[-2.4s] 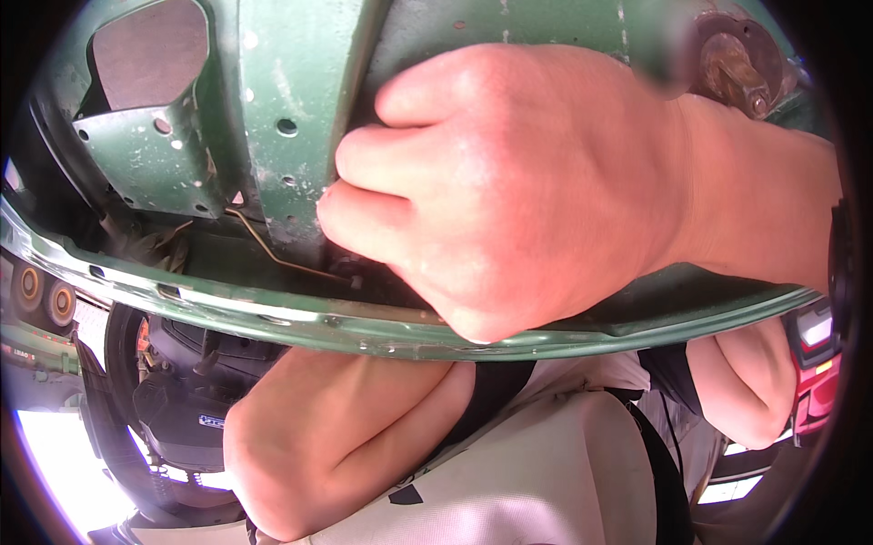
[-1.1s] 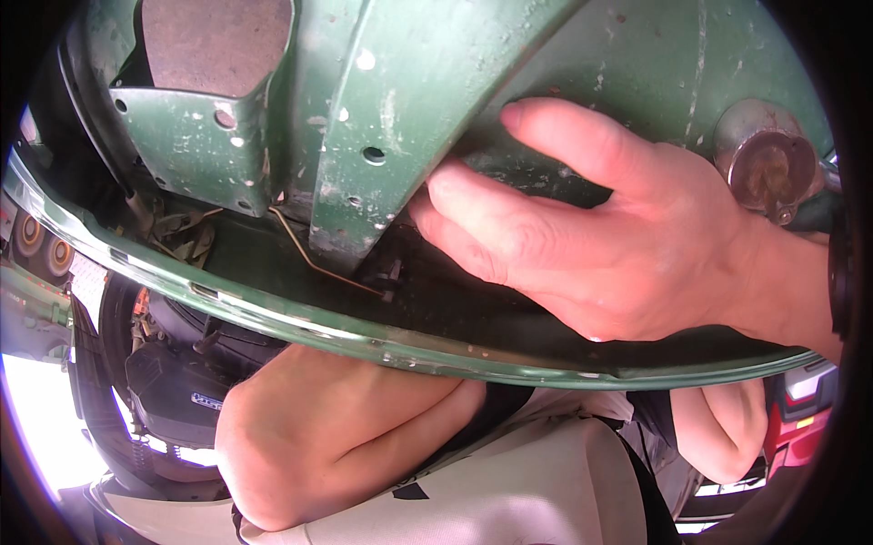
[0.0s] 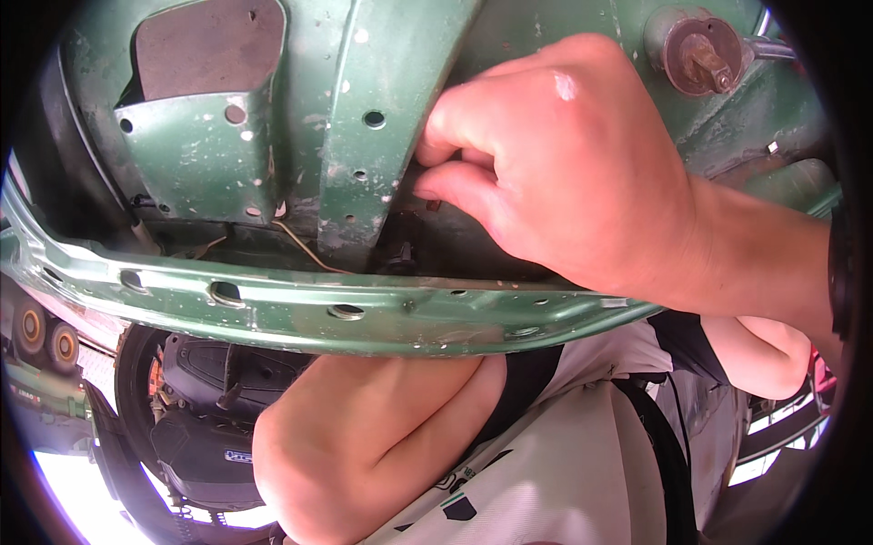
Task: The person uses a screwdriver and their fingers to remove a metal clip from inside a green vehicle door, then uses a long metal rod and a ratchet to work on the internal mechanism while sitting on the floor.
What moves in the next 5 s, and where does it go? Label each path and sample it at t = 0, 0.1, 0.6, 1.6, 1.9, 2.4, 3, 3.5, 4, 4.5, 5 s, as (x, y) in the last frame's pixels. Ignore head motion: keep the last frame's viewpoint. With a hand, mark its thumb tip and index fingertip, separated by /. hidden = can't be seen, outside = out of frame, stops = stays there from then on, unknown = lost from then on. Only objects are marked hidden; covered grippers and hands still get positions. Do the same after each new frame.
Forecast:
rusty U-shaped metal clip: (431, 202) (429, 203) (420, 210) (415, 214) (386, 225) (421, 212) (406, 218) (398, 219) hidden hidden hidden
left hand: (461, 433)/(506, 390) (445, 423)/(492, 377) (444, 411)/(494, 357) (455, 419)/(498, 362) (454, 418)/(491, 361) (444, 433)/(478, 364) (467, 421)/(495, 363) (433, 389)/(455, 355) (495, 411)/(522, 345) (455, 422)/(487, 360) (457, 411)/(489, 354)
right hand: (449, 170)/(443, 145) (452, 173)/(441, 153) (466, 203)/(463, 189) (498, 242)/(510, 215) (536, 257)/(511, 217) (523, 215)/(505, 206) (480, 217)/(468, 220) (490, 227)/(458, 216) (466, 203)/(448, 183) (409, 225)/(397, 204) (429, 200)/(428, 180)

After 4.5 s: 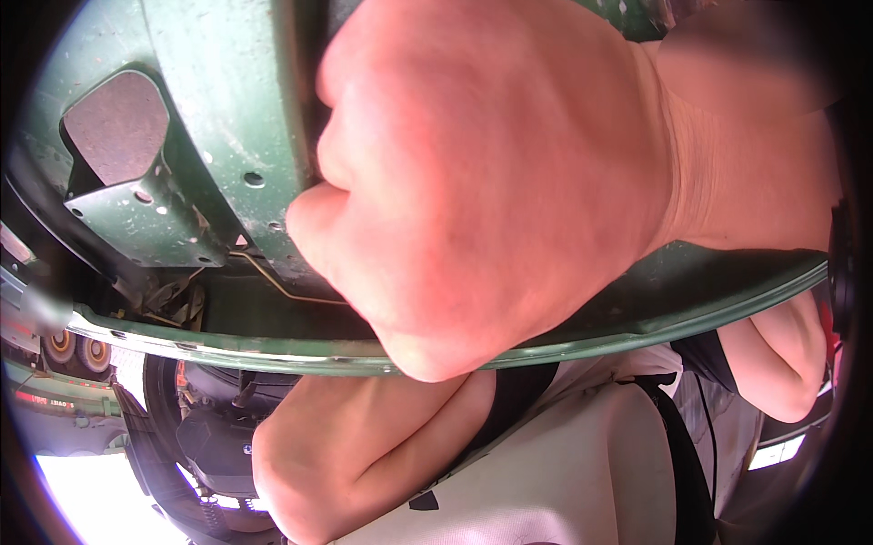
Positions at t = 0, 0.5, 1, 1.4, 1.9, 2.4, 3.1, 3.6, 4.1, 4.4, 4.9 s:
rusty U-shaped metal clip: hidden hidden hidden (413, 189) hidden hidden (416, 189) (425, 177) (434, 165) (416, 180) (394, 200)
left hand: (456, 431)/(488, 373) (462, 416)/(495, 362) (458, 418)/(486, 365) (461, 453)/(493, 390) (478, 449)/(504, 384) (484, 438)/(505, 369) (440, 434)/(481, 379) (460, 394)/(484, 359) (456, 425)/(480, 359) (453, 429)/(480, 366) (474, 449)/(501, 372)
right hand: (409, 225)/(392, 206) (430, 196)/(426, 176) (423, 203)/(429, 184) (545, 193)/(545, 180) (450, 165)/(456, 157) (473, 213)/(461, 194) (537, 219)/(498, 182) (521, 170)/(501, 134) (542, 178)/(490, 117) (530, 162)/(466, 132) (494, 140)/(418, 151)

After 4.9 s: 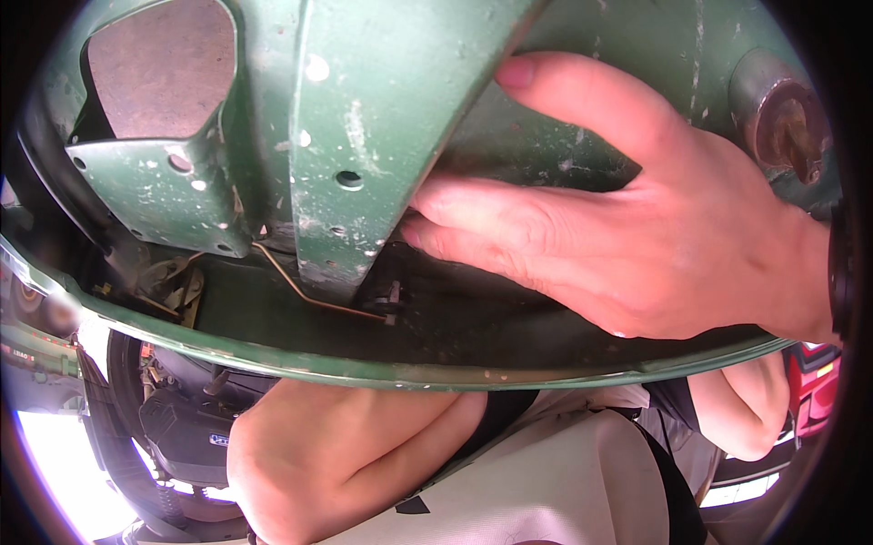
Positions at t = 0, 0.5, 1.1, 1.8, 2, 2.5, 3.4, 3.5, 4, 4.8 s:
rusty U-shaped metal clip: (400, 229) (406, 233) (406, 233) (419, 245) (405, 245) hidden hidden hidden hidden hidden
left hand: (451, 479)/(487, 415) (459, 462)/(492, 407) (449, 466)/(483, 417) (440, 466)/(477, 421) (439, 463)/(475, 420) unknown
right hand: (509, 180)/(433, 182) (502, 225)/(476, 213) (500, 263)/(479, 229) (474, 264)/(421, 234) (452, 255)/(411, 229) (447, 255)/(416, 234) (440, 258)/(426, 240) (424, 259)/(419, 245) (424, 248)/(441, 240) (481, 235)/(422, 190)

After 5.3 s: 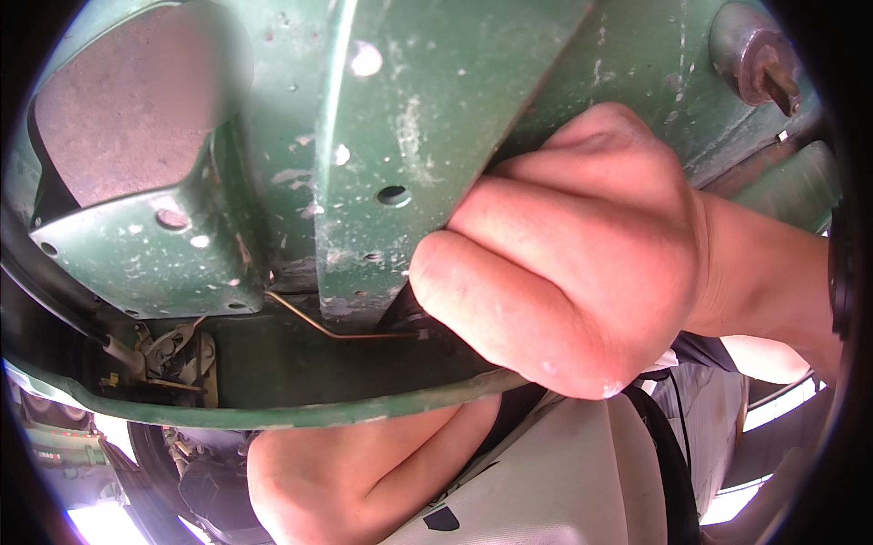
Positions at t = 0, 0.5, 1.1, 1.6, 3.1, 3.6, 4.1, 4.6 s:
right hand: (498, 280)/(462, 233) (517, 275)/(504, 239) (500, 253)/(474, 220) (512, 261)/(481, 217) (569, 274)/(483, 260) (571, 234)/(515, 206) (541, 229)/(502, 197) (530, 205)/(529, 172)

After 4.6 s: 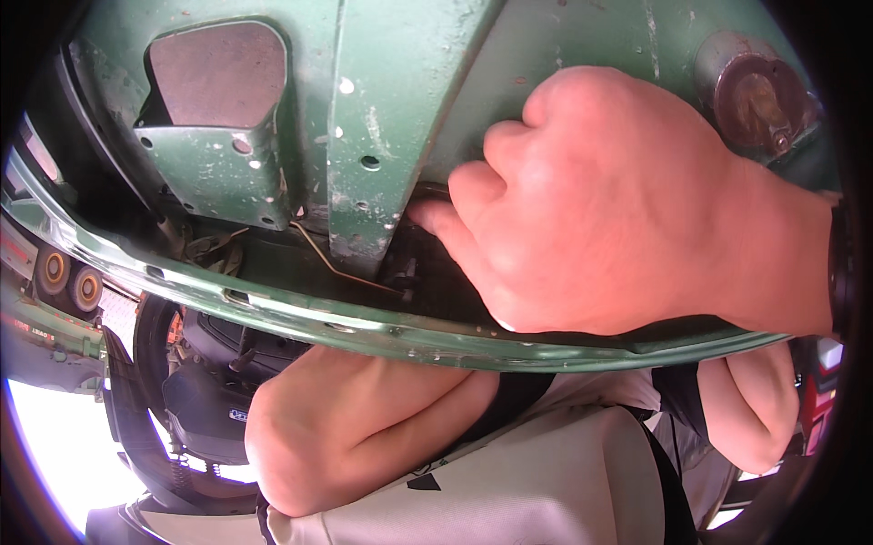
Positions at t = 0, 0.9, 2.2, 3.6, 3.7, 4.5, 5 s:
rusty U-shaped metal clip: hidden hidden hidden (791, 425) (786, 422) hidden (720, 274)
left hand: (461, 413)/(472, 396) (502, 501)/(493, 513) unknown
right hand: (524, 213)/(529, 184) (520, 176)/(460, 169) unknown

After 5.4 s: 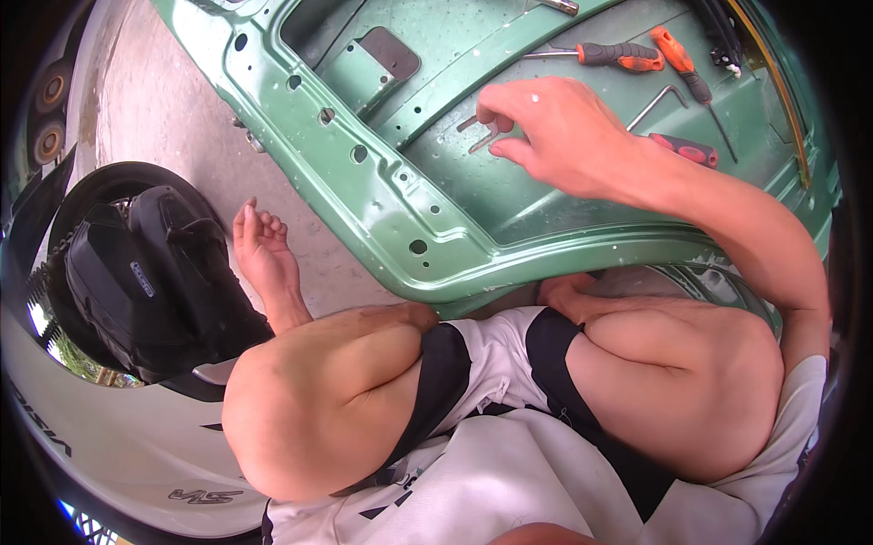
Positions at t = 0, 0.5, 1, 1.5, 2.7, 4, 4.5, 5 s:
rusty U-shaped metal clip: (479, 134) (479, 126) (441, 156) (406, 184) (409, 178) hidden hidden hidden
left hand: (246, 209)/(256, 195) (424, 293)/(447, 258) (396, 259)/(419, 234) (381, 256)/(405, 233) (405, 255)/(417, 254) (399, 251)/(415, 237) stops
right hand: (497, 141)/(499, 119) (520, 211)/(500, 184) (479, 210)/(454, 180) (469, 221)/(442, 196) (466, 216)/(440, 185) (451, 207)/(430, 177) (448, 205)/(437, 180) (451, 219)/(444, 206)

